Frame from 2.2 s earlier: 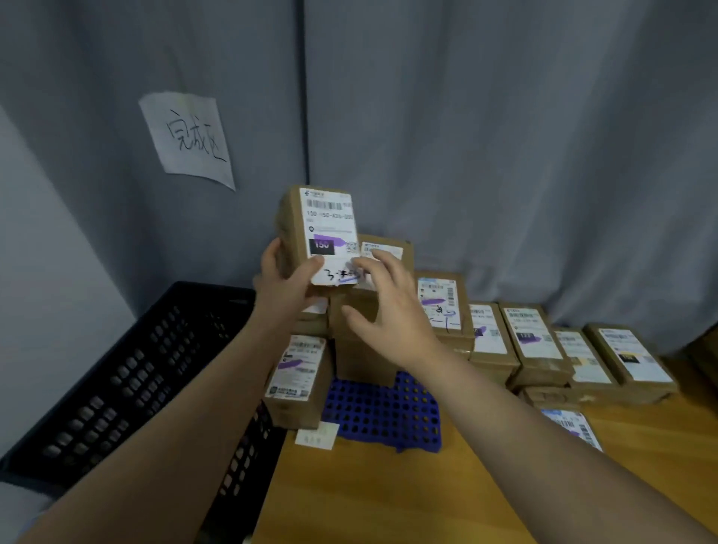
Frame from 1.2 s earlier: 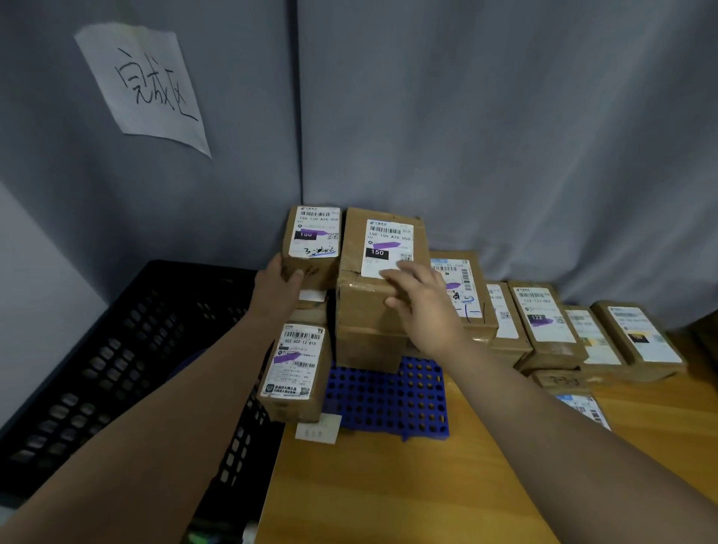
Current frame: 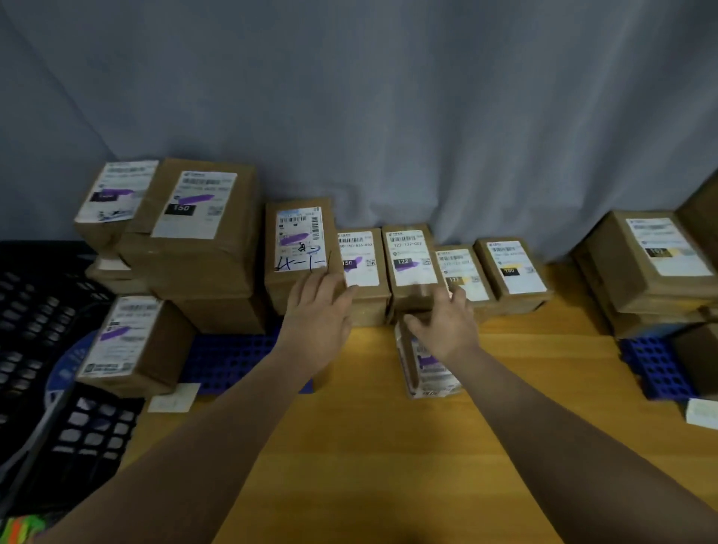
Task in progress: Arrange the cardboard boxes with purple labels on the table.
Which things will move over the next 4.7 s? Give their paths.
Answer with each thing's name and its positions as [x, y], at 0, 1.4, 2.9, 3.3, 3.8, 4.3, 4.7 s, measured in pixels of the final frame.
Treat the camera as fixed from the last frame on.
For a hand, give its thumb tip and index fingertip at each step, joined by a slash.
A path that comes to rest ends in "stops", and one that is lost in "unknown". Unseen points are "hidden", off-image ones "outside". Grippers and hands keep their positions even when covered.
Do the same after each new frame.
tall box with purple 122 label: [412, 266] [381, 200] [270, 204] [270, 204] [270, 204] [292, 217] [291, 212]
medium box with purple 150 label: [361, 273] [361, 273] [354, 275] [357, 268] [369, 266] [391, 248] [391, 229]
left hand: [347, 319]/[350, 287] [279, 297]/[274, 274] [288, 354]/[291, 344] [296, 342]/[296, 335] [306, 352]/[307, 345] [339, 278]/[261, 283] [304, 265]/[238, 207]
right hand: [407, 312]/[432, 284] [356, 256]/[406, 210] [351, 325]/[377, 293] [324, 311]/[369, 267] [352, 307]/[385, 269] [365, 287]/[408, 246] [359, 264]/[413, 229]

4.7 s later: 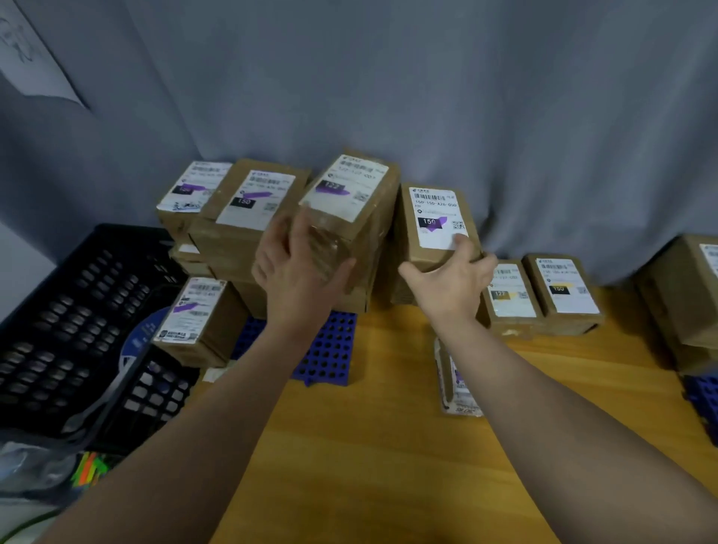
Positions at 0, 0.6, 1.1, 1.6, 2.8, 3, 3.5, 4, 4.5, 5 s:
tall box with purple 122 label: [346, 211] [331, 195] stops
medium box with purple 150 label: [438, 233] [427, 232] [451, 284] [385, 403] [304, 332] [302, 332] [291, 344] stops
small box with purple and blue label marked 2-3-3: [458, 384] [458, 384] [458, 384] [458, 384] [458, 384] [458, 384] [459, 366] [466, 368] [359, 334] [271, 297]
left hand: [354, 259]/[302, 202] [331, 226]/[319, 169] [328, 294]/[331, 259] [339, 310]/[343, 323] [263, 347]/[272, 314] [267, 349]/[268, 314] [352, 375]/[354, 351] [374, 386]/[371, 363] [333, 335]/[295, 299] [204, 293]/[210, 297]
right hand: [404, 264]/[459, 236] [394, 263]/[447, 234] [409, 320]/[477, 288] [398, 411]/[441, 332] [313, 352]/[324, 326] [321, 350]/[328, 326] [435, 374]/[470, 348] [450, 399]/[487, 361] [365, 398]/[405, 309] [275, 334]/[276, 310]

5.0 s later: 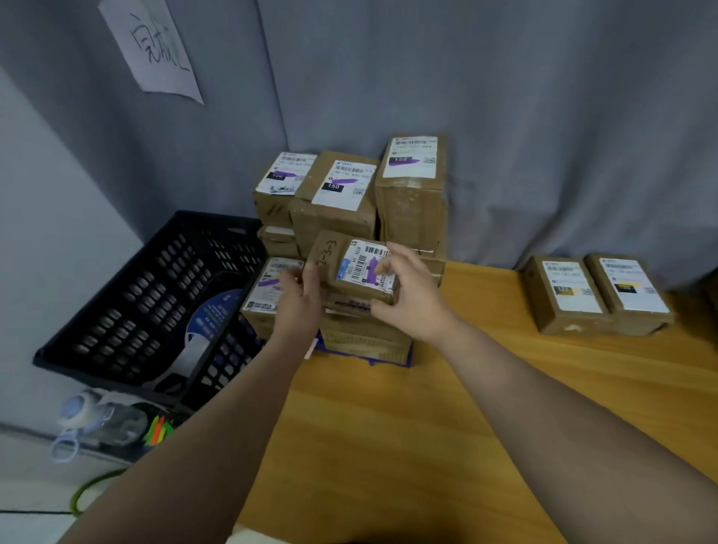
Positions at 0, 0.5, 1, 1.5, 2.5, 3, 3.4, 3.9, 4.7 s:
small box with purple and blue label marked 2-3-3: [357, 273] [353, 284] [347, 288] stops
small box with yellow 150 label: [628, 292] [628, 292] [628, 292] [628, 292] [641, 288] outside outside outside outside
left hand: [311, 260]/[308, 268] [319, 272]/[301, 262] [461, 316]/[459, 306] [645, 393]/[635, 393] [625, 320]/[617, 320] outside outside outside outside
right hand: [370, 302]/[374, 279] [377, 301]/[372, 267] [521, 337]/[520, 309] outside [626, 305]/[666, 278] outside outside outside outside

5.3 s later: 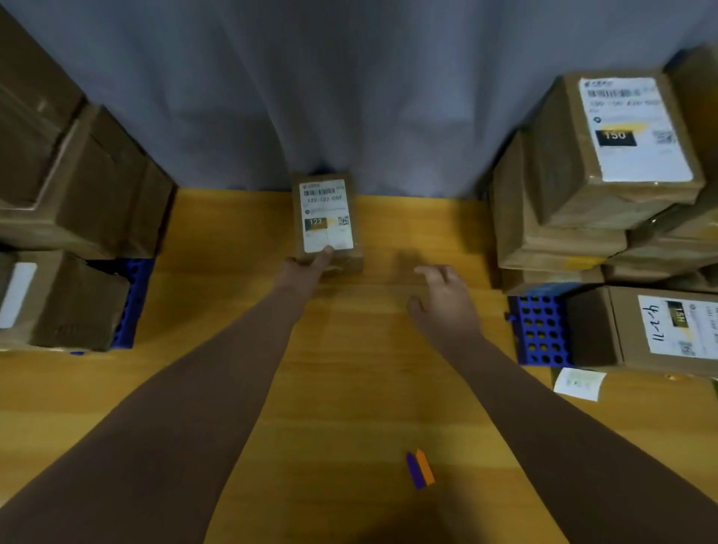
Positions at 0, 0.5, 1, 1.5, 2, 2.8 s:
small box with yellow 122 label: [326, 221] [350, 246] [417, 248] outside outside outside
left hand: [331, 244]/[301, 257] [347, 286]/[322, 290] [410, 313]/[375, 317] outside/[687, 233] outside outside
right hand: [413, 292]/[417, 265] [366, 286]/[380, 258] [453, 320]/[464, 280] outside outside outside

